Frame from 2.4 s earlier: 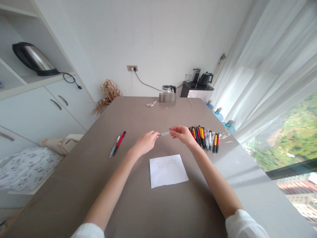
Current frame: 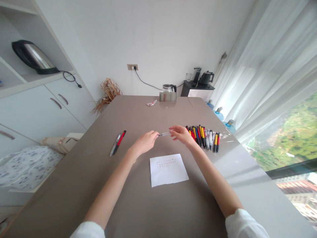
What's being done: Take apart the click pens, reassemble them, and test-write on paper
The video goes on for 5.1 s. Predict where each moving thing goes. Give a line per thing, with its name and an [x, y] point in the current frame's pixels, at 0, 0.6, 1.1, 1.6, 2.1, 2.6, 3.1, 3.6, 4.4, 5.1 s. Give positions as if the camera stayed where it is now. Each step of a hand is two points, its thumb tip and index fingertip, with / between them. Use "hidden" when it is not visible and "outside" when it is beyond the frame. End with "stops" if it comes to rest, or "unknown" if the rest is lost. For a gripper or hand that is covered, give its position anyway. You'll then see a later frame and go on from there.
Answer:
frosted lower pen barrel: [166, 134] [166, 133] [167, 132] [170, 128] [165, 135] [150, 142] [151, 144] stops
black ink refill: hidden hidden [162, 135] [162, 134] [154, 128] [148, 128] [148, 128] [154, 131] stops
left hand: [157, 137]/[160, 137] [158, 137]/[159, 138] [161, 138]/[160, 139] [159, 137]/[158, 141] [152, 133]/[151, 136] [149, 132]/[147, 135] [149, 133]/[147, 136] [154, 135]/[152, 139] [155, 141]/[151, 140] [154, 135]/[152, 138]
right hand: [170, 132]/[169, 130] [171, 131]/[170, 130] [172, 130]/[171, 127] [178, 125]/[177, 124] [170, 129]/[170, 128] [153, 136]/[154, 136] [152, 139]/[153, 139] [157, 128]/[156, 131] [158, 143]/[160, 146] [156, 135]/[157, 139]

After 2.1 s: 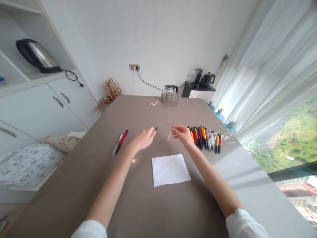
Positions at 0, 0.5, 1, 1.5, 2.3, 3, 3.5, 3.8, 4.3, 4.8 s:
clear upper pen barrel: hidden hidden hidden hidden hidden hidden hidden [150, 147] [154, 143] [159, 131]
frosted lower pen barrel: [170, 135] [154, 141] [155, 144] stops
black ink refill: [157, 128] [152, 128] [151, 128] [157, 131] [155, 133] [156, 131] [166, 125] [164, 139] [163, 145] [163, 144]
left hand: [155, 133]/[154, 136] [152, 132]/[150, 135] [152, 133]/[150, 136] [157, 135]/[155, 139] [157, 141]/[154, 140] [157, 135]/[155, 138] [157, 135]/[158, 138] [154, 134]/[157, 135] [156, 134]/[157, 135] [153, 130]/[154, 129]
right hand: [173, 129]/[172, 128] [156, 136]/[156, 136] [154, 139]/[155, 139] [160, 128]/[159, 131] [160, 143]/[162, 146] [159, 135]/[159, 139] [170, 123]/[168, 125] [165, 135]/[165, 137] [162, 140]/[163, 141] [163, 128]/[163, 132]

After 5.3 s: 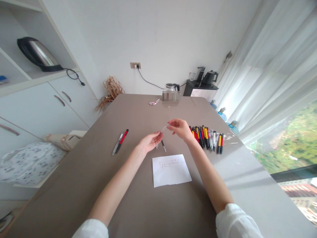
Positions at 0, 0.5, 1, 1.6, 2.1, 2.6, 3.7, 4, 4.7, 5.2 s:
clear upper pen barrel: [164, 128] [168, 127] [167, 130] hidden hidden hidden hidden [172, 143] stops
left hand: [159, 133]/[160, 132] [160, 134]/[161, 133] [160, 134]/[160, 132] [158, 135]/[159, 131] [159, 138]/[159, 131] [161, 136]/[160, 130] [154, 132]/[152, 128] [153, 131]/[152, 127] [150, 128]/[150, 125] [156, 131]/[160, 131]
right hand: [168, 127]/[168, 124] [173, 122]/[173, 121] [166, 130]/[166, 130] [169, 131]/[169, 132] [166, 141]/[165, 140] [163, 134]/[163, 134] [172, 133]/[172, 137] [171, 136]/[171, 133] [169, 135]/[173, 137] [168, 135]/[173, 137]

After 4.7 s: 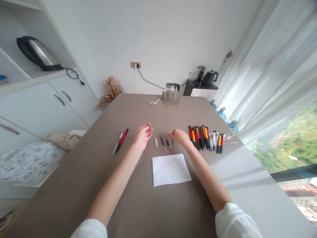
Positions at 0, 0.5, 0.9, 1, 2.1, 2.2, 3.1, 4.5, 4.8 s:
clear upper pen barrel: [170, 143] [170, 143] [170, 143] [170, 143] [165, 135] [165, 135] [159, 130] [163, 137] [153, 131]
left hand: [150, 128]/[150, 124] [156, 130]/[160, 130] [167, 140]/[169, 136] [169, 138]/[171, 131] [161, 136]/[167, 125] [163, 137]/[170, 127] [160, 127]/[160, 121] [166, 136]/[165, 129] [154, 128]/[153, 122]
right hand: [169, 135]/[173, 136] [168, 134]/[173, 136] [169, 133]/[174, 136] [169, 133]/[174, 136] [166, 127]/[166, 132] [167, 126]/[166, 132] [162, 131]/[161, 137] [168, 144]/[167, 140] [167, 145]/[165, 141]

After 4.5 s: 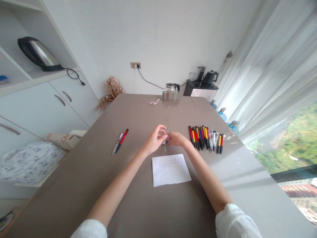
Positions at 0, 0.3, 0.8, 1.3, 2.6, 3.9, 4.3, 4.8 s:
clear upper pen barrel: [163, 138] [153, 131] [159, 137] [162, 135] [161, 136] [160, 140] stops
small black click plunger: [167, 142] [167, 142] [167, 142] [167, 142] [167, 142] [168, 142] [167, 135] [165, 127]
left hand: [166, 136]/[165, 130] [154, 128]/[153, 123] [160, 132]/[160, 126] [163, 136]/[164, 132] stops
right hand: [168, 145]/[167, 140] [167, 145]/[165, 141] [166, 141]/[167, 141] [166, 128]/[165, 130] [165, 128]/[163, 130] [171, 141]/[170, 140] [171, 134]/[170, 135] [169, 126]/[165, 125]

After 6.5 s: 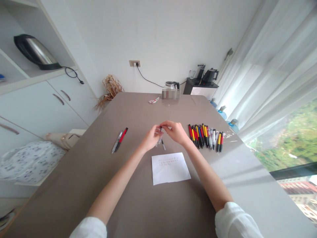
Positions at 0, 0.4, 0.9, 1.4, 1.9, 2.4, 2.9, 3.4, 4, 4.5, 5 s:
black ink refill: [163, 143] [163, 143] [163, 143] [163, 143] [166, 141] [169, 118] [166, 118] [163, 119] [155, 122] stops
right hand: [166, 127]/[160, 126] [166, 127]/[161, 125] [165, 129]/[165, 130] [164, 141]/[165, 141] [166, 144]/[167, 141] [170, 122]/[169, 123] [167, 123]/[166, 124] [165, 124]/[165, 125] [161, 138]/[160, 136] [159, 146]/[157, 141] [158, 145]/[158, 143]

